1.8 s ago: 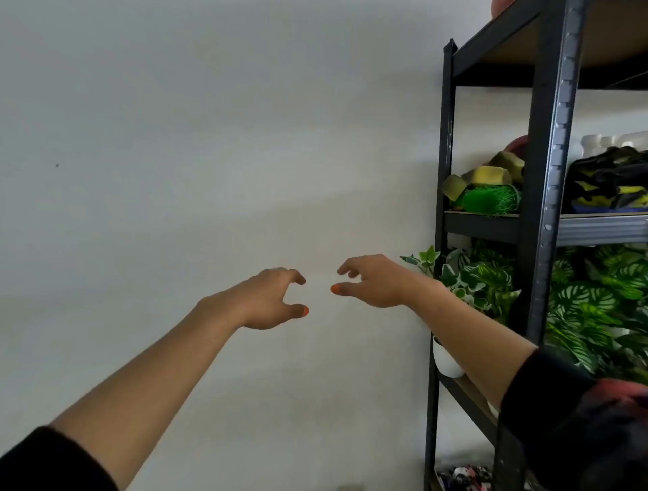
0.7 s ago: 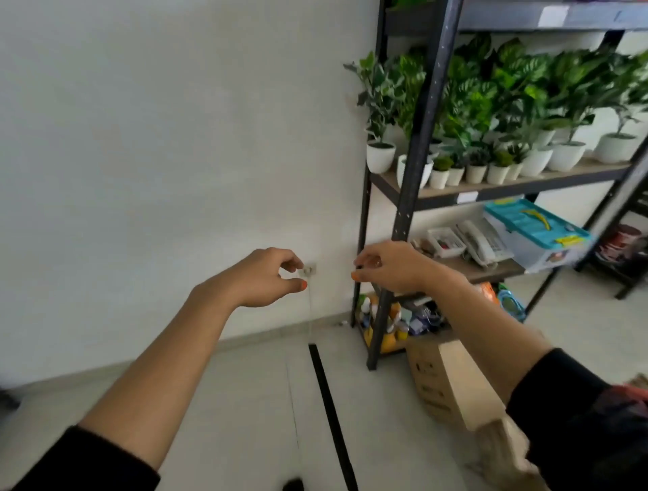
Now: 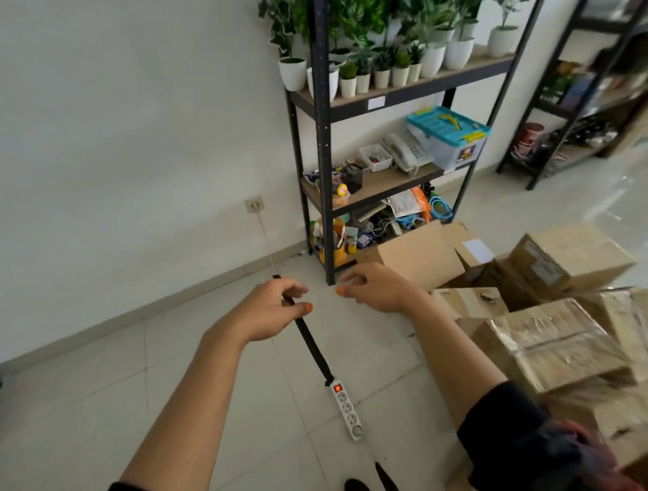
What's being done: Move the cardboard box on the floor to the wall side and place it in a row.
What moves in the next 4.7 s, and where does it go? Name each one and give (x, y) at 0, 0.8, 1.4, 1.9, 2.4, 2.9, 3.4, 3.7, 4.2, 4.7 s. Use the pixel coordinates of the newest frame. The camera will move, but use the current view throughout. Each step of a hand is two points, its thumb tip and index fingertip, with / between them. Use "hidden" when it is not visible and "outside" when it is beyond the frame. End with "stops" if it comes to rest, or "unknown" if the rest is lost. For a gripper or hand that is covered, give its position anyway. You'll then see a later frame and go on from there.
left hand: (313, 302)/(310, 285) (362, 350)/(361, 338) (437, 312)/(430, 304) (418, 269)/(414, 267) (410, 237)/(409, 238) (410, 246)/(408, 247) (408, 246)/(404, 240) (401, 249)/(388, 236) (403, 250)/(393, 238) (393, 267)/(377, 255)
right hand: (336, 287)/(340, 280) (392, 334)/(393, 333) (437, 304)/(436, 304) (428, 271)/(428, 275) (413, 256)/(414, 262) (415, 269)/(417, 277) (416, 283)/(423, 293) (413, 282)/(426, 291) (420, 283)/(416, 293) (415, 295)/(417, 310)

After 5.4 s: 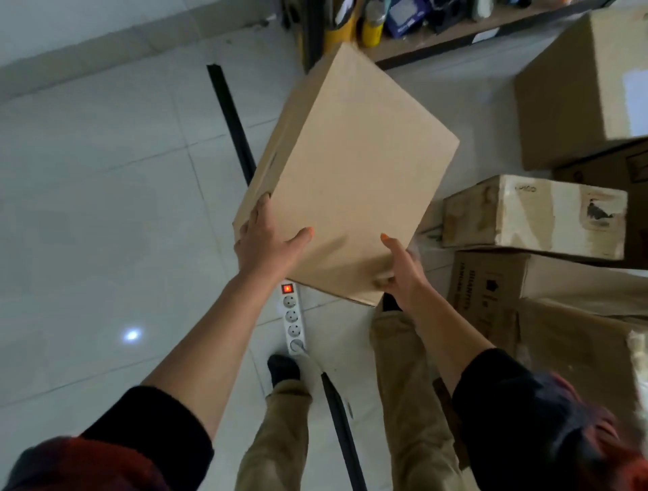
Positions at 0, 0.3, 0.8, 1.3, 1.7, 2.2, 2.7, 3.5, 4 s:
left hand: (308, 224)/(263, 190) (247, 253)/(194, 220) (249, 284)/(210, 249) (236, 246)/(209, 223) (224, 225)/(196, 198) (213, 223)/(196, 185) (229, 218)/(206, 182) (149, 174)/(126, 158) (85, 209)/(81, 195)
right hand: (381, 238)/(388, 248) (307, 227)/(335, 207) (314, 269)/(299, 218) (322, 230)/(299, 194) (324, 203)/(295, 168) (318, 185)/(287, 152) (305, 166)/(306, 136) (245, 188)/(247, 169) (235, 207)/(247, 173)

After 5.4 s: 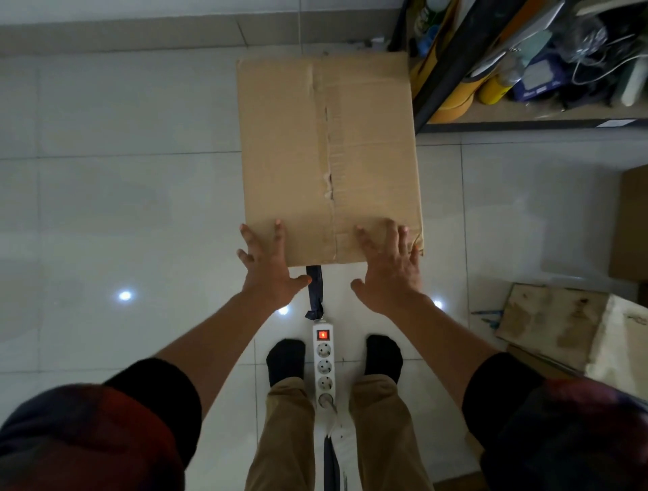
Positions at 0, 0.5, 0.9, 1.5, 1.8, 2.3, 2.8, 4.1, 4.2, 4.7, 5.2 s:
left hand: (311, 276)/(276, 219) (314, 210)/(291, 158) (321, 234)/(308, 170) (326, 212)/(313, 151) (322, 206)/(307, 151) (372, 281)/(355, 247) (419, 397)/(401, 334) unknown
right hand: (353, 278)/(361, 220) (367, 202)/(372, 147) (374, 225)/(384, 161) (377, 203)/(383, 137) (376, 199)/(393, 134) (415, 253)/(419, 226) (469, 359)/(480, 317) outside outside unknown

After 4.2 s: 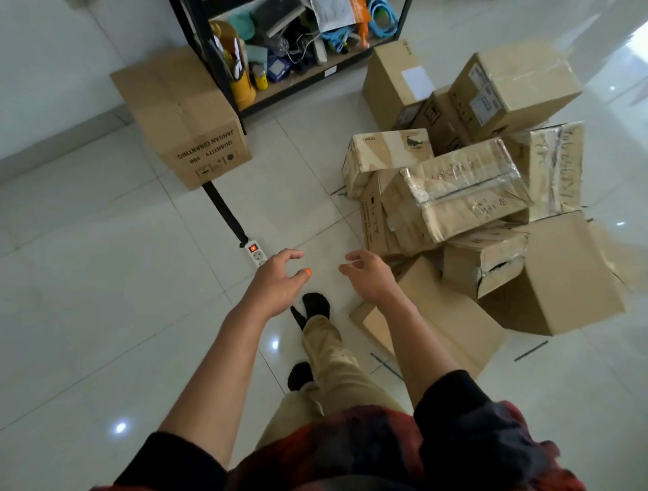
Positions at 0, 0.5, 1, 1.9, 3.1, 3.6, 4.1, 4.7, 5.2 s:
large brown cardboard box: (435, 319) (435, 319) (435, 319) (408, 315) (384, 330) (374, 326) (368, 323) (361, 322) (316, 312)
left hand: (308, 269)/(305, 253) (349, 368)/(343, 346) (470, 388)/(458, 369) (432, 354)/(424, 332) (391, 337)/(369, 311) (397, 378)/(376, 354) (397, 369)/(369, 356) (391, 361)/(353, 360) (349, 365)/(315, 374)
right hand: (343, 264)/(347, 257) (403, 361)/(405, 347) (491, 393)/(486, 378) (462, 377)/(472, 359) (425, 386)/(450, 374) (438, 358)/(450, 340) (437, 352)/(444, 322) (428, 342)/(443, 315) (395, 332)/(402, 296)

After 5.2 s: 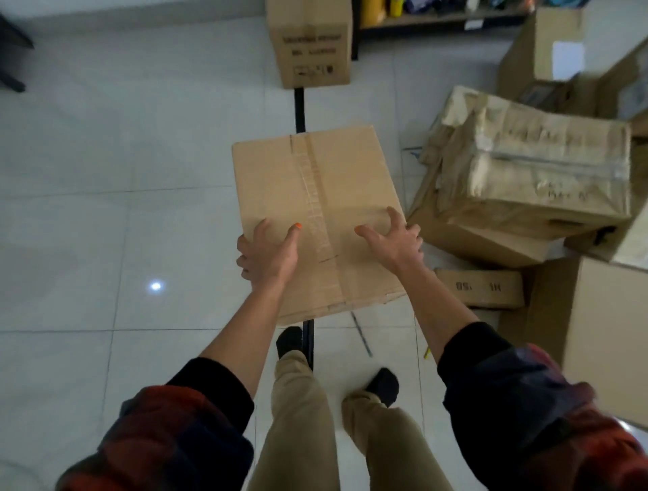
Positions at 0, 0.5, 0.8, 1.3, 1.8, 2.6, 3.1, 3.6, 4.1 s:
large brown cardboard box: (318, 223) (285, 128) (274, 57) (268, 35) outside outside outside outside (213, 11)
left hand: (296, 223)/(265, 220) (239, 103)/(231, 123) (230, 27)/(220, 53) (226, 6)/(217, 32) outside outside outside outside (199, 39)/(193, 37)
right hand: (359, 225)/(392, 207) (323, 110)/(361, 97) (312, 58)/(351, 53) (303, 20)/(341, 19) outside outside outside outside (228, 55)/(242, 36)

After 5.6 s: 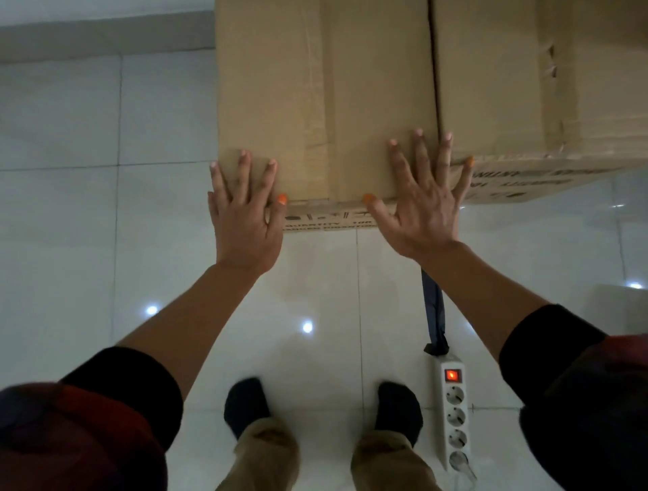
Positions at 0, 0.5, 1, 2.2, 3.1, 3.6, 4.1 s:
large brown cardboard box: (327, 106) (325, 95) (328, 84) (320, 89) stops
left hand: (280, 195)/(272, 163) (285, 190)/(271, 159) (288, 181)/(269, 138) unknown
right hand: (368, 195)/(395, 140) (378, 179)/(395, 153) (393, 167)/(404, 134) unknown

